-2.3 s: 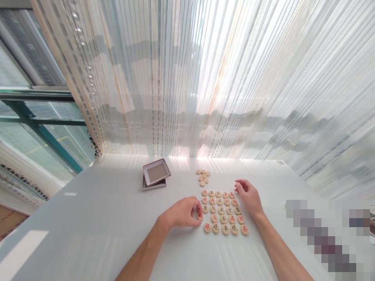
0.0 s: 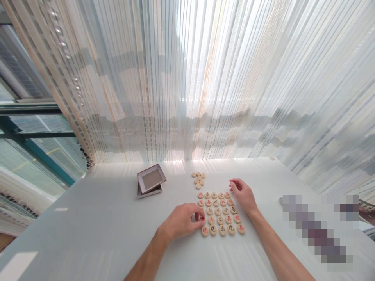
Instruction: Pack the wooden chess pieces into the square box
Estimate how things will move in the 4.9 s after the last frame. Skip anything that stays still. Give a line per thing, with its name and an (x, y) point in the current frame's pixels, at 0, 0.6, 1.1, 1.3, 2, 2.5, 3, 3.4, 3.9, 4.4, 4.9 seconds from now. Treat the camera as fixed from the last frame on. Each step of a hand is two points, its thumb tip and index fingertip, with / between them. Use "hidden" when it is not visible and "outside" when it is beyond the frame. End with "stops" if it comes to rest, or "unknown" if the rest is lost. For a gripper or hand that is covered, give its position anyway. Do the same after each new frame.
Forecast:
round wooden chess piece with red character: (198, 187) (198, 187) (198, 187) (198, 187) (198, 187) (198, 187) (198, 186) (194, 189) (193, 190) (195, 190) (199, 196)
left hand: (203, 222)/(204, 222) (203, 222)/(206, 221) (206, 231)/(206, 222) (206, 231)/(205, 224) (207, 217)/(210, 216) (196, 198)/(199, 199) (198, 189)/(202, 187) (193, 193)/(194, 191) (193, 195)/(196, 190) (193, 195)/(199, 190) (199, 199)/(201, 195)
right hand: (231, 182)/(230, 182) (231, 182)/(230, 182) (231, 182)/(230, 182) (231, 183)/(230, 182) (231, 183)/(230, 182) (231, 183)/(229, 183) (231, 183)/(229, 183) (231, 183)/(229, 183) (230, 183)/(229, 184) (227, 186)/(226, 186) (216, 197)/(212, 194)

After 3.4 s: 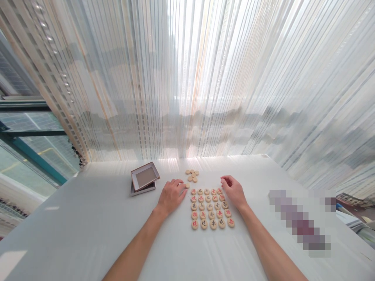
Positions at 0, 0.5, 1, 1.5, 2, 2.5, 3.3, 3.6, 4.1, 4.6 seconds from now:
round wooden chess piece with red character: (187, 186) (186, 186) (188, 186) (191, 192) (198, 197) (197, 195) stops
left hand: (186, 190)/(187, 187) (186, 191)/(189, 187) (186, 192)/(191, 186) (191, 195)/(193, 191) (199, 202)/(197, 199) (195, 195)/(197, 194) stops
right hand: (223, 179)/(221, 180) (222, 180)/(221, 180) (219, 182)/(218, 182) (207, 192)/(204, 190) (201, 201)/(197, 197) (200, 201)/(197, 195) (200, 200)/(197, 195) (202, 198)/(199, 195) (204, 193)/(202, 189) (200, 198)/(199, 194)

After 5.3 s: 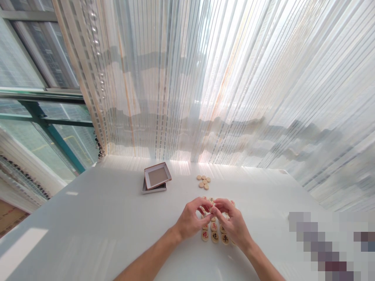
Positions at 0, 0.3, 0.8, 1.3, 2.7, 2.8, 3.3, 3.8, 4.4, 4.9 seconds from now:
left hand: (214, 215)/(214, 209) (214, 213)/(215, 205) (213, 216)/(216, 208) (213, 216)/(215, 208) (210, 210)/(211, 207) (210, 212)/(211, 207) (210, 218)/(214, 210) (211, 217)/(213, 209) (210, 213)/(212, 207) (210, 208)/(210, 208)

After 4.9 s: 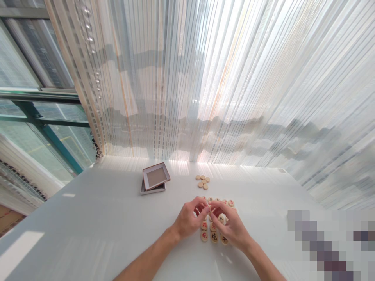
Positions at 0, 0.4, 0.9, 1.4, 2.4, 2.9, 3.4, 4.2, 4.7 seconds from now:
round wooden chess piece with red character: (209, 208) (203, 201) (195, 194) (196, 199) stops
left hand: (209, 208)/(209, 208) (204, 203)/(206, 199) (196, 193)/(196, 193) (197, 199)/(198, 198) (197, 201)/(198, 201) (197, 201)/(198, 199) (197, 201)/(198, 199) (198, 190)/(202, 186) (201, 184)/(201, 184)
right hand: (212, 214)/(209, 205) (220, 204)/(218, 197) (238, 190)/(237, 188) stops

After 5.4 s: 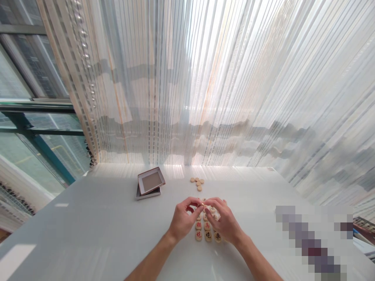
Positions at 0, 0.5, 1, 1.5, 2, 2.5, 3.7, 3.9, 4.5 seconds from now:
round wooden chess piece: (203, 204) (202, 208) (204, 206) (200, 207) (203, 207) (203, 209) (205, 209) stops
left hand: (203, 206)/(202, 205) (203, 206)/(205, 206) (204, 210)/(205, 205) (199, 203)/(200, 202) (203, 209)/(201, 208) (205, 212)/(205, 207) (205, 217)/(208, 208) stops
right hand: (208, 210)/(203, 205) (203, 214)/(203, 208) (207, 208)/(203, 210) (205, 212)/(202, 212) (206, 211)/(202, 206) (206, 210)/(205, 210) stops

